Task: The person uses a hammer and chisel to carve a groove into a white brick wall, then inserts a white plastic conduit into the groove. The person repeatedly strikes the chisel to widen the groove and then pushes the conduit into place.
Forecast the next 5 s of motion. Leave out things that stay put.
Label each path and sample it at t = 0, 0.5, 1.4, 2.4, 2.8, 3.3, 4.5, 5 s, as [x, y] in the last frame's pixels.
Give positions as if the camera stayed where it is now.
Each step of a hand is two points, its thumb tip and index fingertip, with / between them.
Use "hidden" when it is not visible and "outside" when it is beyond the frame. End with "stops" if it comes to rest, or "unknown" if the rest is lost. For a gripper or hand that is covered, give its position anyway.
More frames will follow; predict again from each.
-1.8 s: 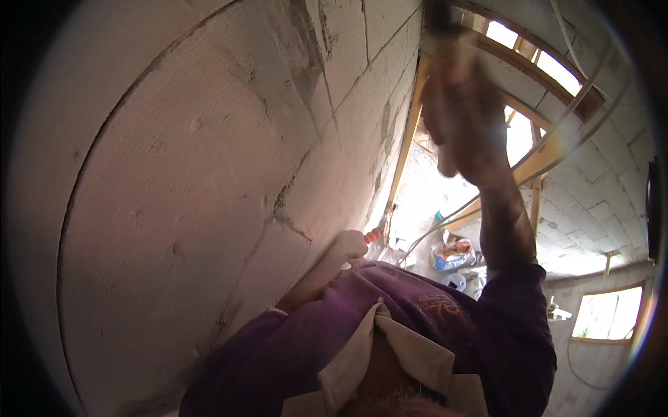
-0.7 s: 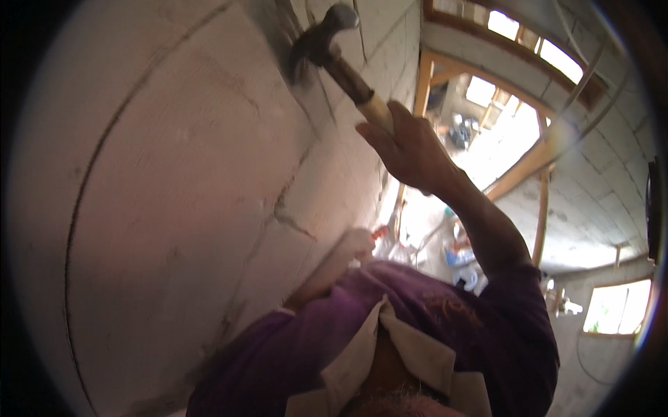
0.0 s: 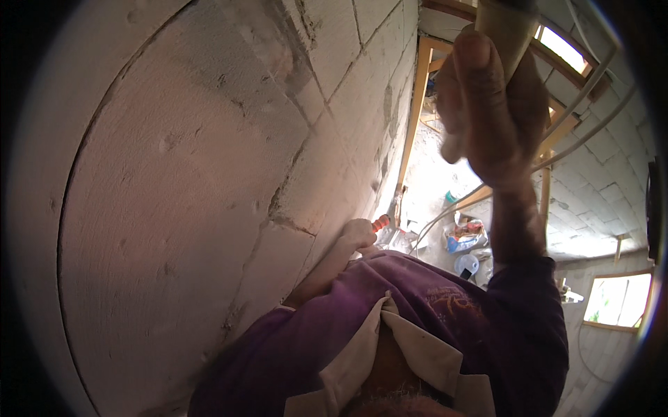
claw hammer with wooden handle: [507, 13] [431, 59] [357, 58] [412, 62] [381, 82] [363, 111] [359, 115] [351, 123]
left hand: [370, 235]/[366, 236] [370, 238]/[366, 234] [379, 238]/[368, 224] [372, 237]/[369, 236] [369, 237]/[376, 223] [369, 237]/[370, 234] [368, 242]/[365, 238] [373, 243]/[371, 219]
right hand: [440, 61]/[434, 43] [348, 121]/[384, 89] [343, 96]/[365, 99] [383, 123]/[382, 97] [384, 117]/[391, 95] [361, 135]/[376, 125] [365, 138]/[384, 126] [346, 147]/[364, 133]

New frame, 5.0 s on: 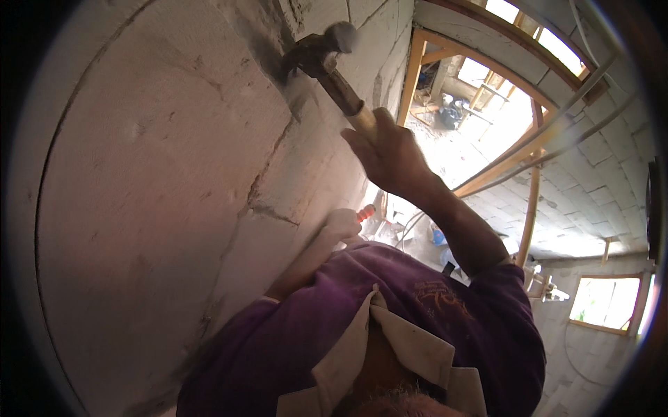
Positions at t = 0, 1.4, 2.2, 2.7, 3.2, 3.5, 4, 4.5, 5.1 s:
claw hammer with wooden handle: [352, 106] [450, 27] [377, 74] [586, 68] [381, 59] [537, 35] [371, 64] [391, 66] [482, 18]
chisel with orange ribbed grip: [365, 214] [369, 191] [380, 194] [379, 194] [378, 192] [376, 194] [377, 195] [376, 205] [372, 200]
left hand: [363, 232]/[362, 208] [360, 200]/[354, 203] [367, 208]/[365, 206] [377, 200]/[366, 205] [382, 195]/[368, 202] [378, 199]/[366, 204] [380, 195]/[363, 205] [369, 203]/[361, 208] [363, 215]/[358, 214]
right hand: [346, 130]/[364, 117] [382, 76]/[393, 72] [372, 109]/[387, 94] [427, 72]/[447, 68] [391, 81]/[398, 76] [393, 71]/[404, 69] [374, 75]/[389, 70] [383, 91]/[399, 82] [386, 63]/[403, 56]

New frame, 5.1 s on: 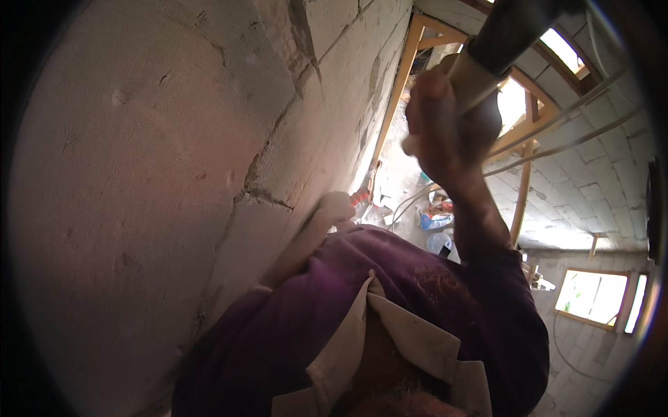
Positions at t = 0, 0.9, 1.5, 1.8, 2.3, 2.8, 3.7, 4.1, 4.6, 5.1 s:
claw hammer with wooden handle: [488, 57] [347, 98] [402, 52] [355, 87] [379, 70] [450, 50] [442, 72] [387, 69] [434, 51] [381, 81]
left hand: [349, 211]/[345, 209] [347, 213]/[348, 204] [348, 213]/[340, 208] [347, 213]/[341, 207] [348, 205]/[344, 197] [358, 200]/[354, 196] [353, 205]/[349, 200] [345, 205]/[346, 196] stops
right hand: [380, 101]/[399, 84] [341, 122]/[368, 106] [384, 107]/[405, 94] [346, 117]/[368, 115] [369, 96]/[385, 96] [389, 98]/[399, 94] [367, 110]/[381, 95] [354, 109]/[382, 99] [359, 94]/[384, 80] [339, 112]/[371, 101]

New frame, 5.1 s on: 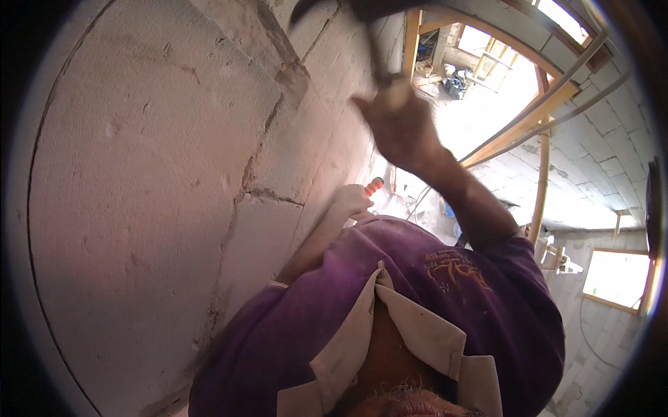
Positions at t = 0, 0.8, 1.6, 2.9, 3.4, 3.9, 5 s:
claw hammer with wooden handle: [384, 78] [382, 82] [397, 74] [418, 123] [408, 199] [394, 180] [405, 179]
chisel with orange ribbed grip: [373, 187] [376, 189] [376, 188] [374, 196] [369, 197] [365, 192] [409, 200]
left hand: [368, 203]/[366, 193] [371, 203]/[369, 191] [370, 202]/[370, 192] [383, 218]/[368, 209] [376, 215]/[366, 208] [374, 211]/[362, 209] [339, 236]/[330, 223]
right hand: [345, 115]/[377, 99] [376, 113]/[387, 96] [376, 116]/[382, 98] [401, 144]/[410, 140] [407, 218]/[418, 218] [390, 195]/[395, 198] [400, 194]/[403, 197]

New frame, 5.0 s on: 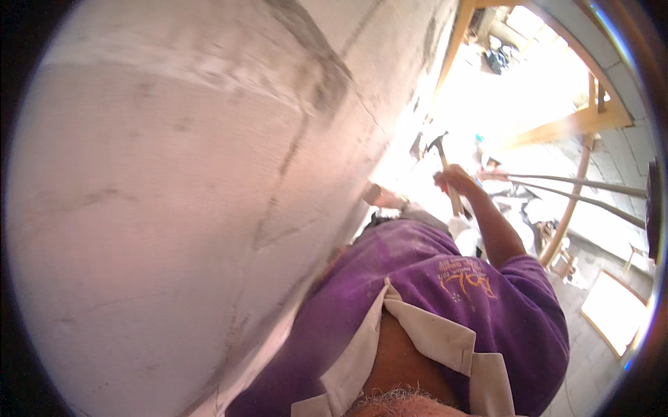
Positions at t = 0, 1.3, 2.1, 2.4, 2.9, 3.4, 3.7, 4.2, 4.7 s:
claw hammer with wooden handle: [445, 164] [422, 170] [411, 167] [408, 165] [411, 169] [415, 173] stops
chisel with orange ribbed grip: [445, 188] [437, 194] hidden hidden hidden [434, 194] stops
left hand: [369, 233]/[358, 212] [324, 328]/[300, 299] outside unknown
right hand: [437, 179]/[438, 183] [420, 191]/[422, 190] [419, 186]/[417, 185] [414, 180]/[411, 179] [417, 189]/[414, 188] [418, 197]/[418, 193] stops

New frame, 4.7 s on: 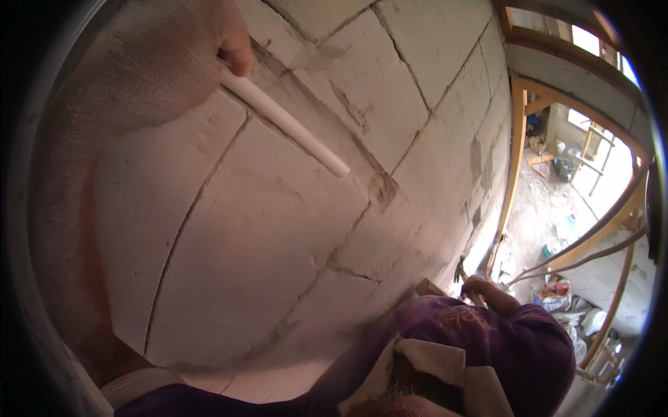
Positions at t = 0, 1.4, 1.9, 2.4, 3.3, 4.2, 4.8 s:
claw hammer with wooden handle: [464, 276] [463, 279] [464, 272] [472, 259] [411, 234] [303, 101] [377, 142]
chisel with orange ribbed grip: [475, 297] [473, 297] [475, 290] [488, 291] [409, 278] [372, 305] [370, 303]
short white plastic conduit: [266, 106] [239, 255] [247, 403] [294, 367] [377, 279] [324, 295] [322, 298]
left hand: [213, 65]/[218, 63] [148, 285]/[145, 263] outside/[202, 409] [321, 381]/[309, 351] [409, 281]/[400, 258] [343, 294]/[354, 272] [336, 294]/[348, 268]
right hand: [463, 296]/[465, 298] [461, 298]/[465, 296] [464, 292]/[468, 291] [470, 285]/[475, 280] [395, 293]/[405, 251] [308, 146]/[333, 112] [365, 184]/[379, 155]

